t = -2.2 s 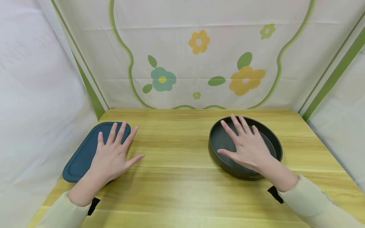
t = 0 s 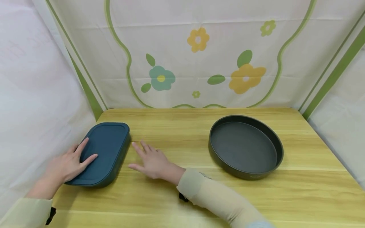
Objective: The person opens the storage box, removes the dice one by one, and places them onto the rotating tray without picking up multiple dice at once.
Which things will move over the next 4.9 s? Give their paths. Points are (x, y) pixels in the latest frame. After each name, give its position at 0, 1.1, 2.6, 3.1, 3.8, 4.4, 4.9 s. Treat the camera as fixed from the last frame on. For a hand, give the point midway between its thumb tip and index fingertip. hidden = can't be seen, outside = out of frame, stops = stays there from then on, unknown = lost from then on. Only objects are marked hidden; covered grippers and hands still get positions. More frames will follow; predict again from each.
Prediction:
dark blue box lid: (100, 153) (114, 150) (144, 146) (158, 146) (168, 144) (173, 144) (174, 143)
dark blue storage box: (116, 170) (123, 179) (145, 178) (158, 177) (169, 175) (173, 175) (173, 175)
left hand: (89, 147) (100, 151) (130, 149) (145, 148) (156, 146) (160, 146) (161, 146)
right hand: (129, 154) (129, 151) (161, 148) (175, 147) (187, 146) (191, 147) (192, 147)

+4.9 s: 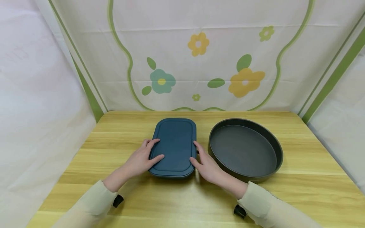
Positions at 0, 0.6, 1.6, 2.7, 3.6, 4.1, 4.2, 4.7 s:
left hand: (161, 148) (161, 148) (168, 165) (166, 177) (165, 174) (159, 167) (158, 166) (154, 164)

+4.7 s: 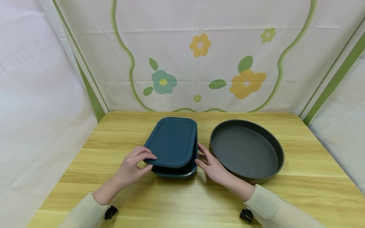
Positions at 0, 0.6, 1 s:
dark blue box lid: (172, 141) (158, 137) (147, 135)
left hand: (155, 163) (136, 154) (129, 152)

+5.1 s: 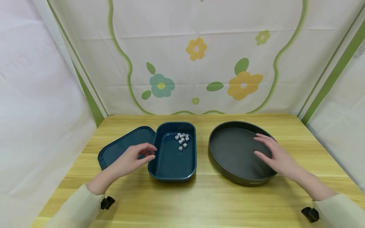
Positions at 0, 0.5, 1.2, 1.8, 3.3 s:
small white die: (180, 148) (180, 148) (180, 148) (180, 148) (207, 137)
left hand: (155, 155) (167, 148) (175, 147) (181, 150) (208, 139)
right hand: (255, 147) (281, 148) (276, 151) stops

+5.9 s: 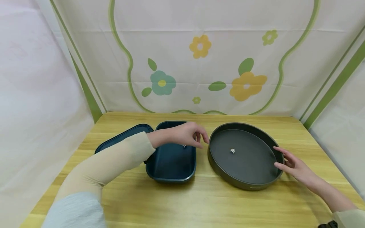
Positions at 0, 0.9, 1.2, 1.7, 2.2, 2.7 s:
small white die: (184, 146) (184, 146) (184, 146) (181, 148) (182, 145) (191, 135)
left hand: (206, 147) (182, 143) (184, 148) (183, 151) (183, 147) (193, 137)

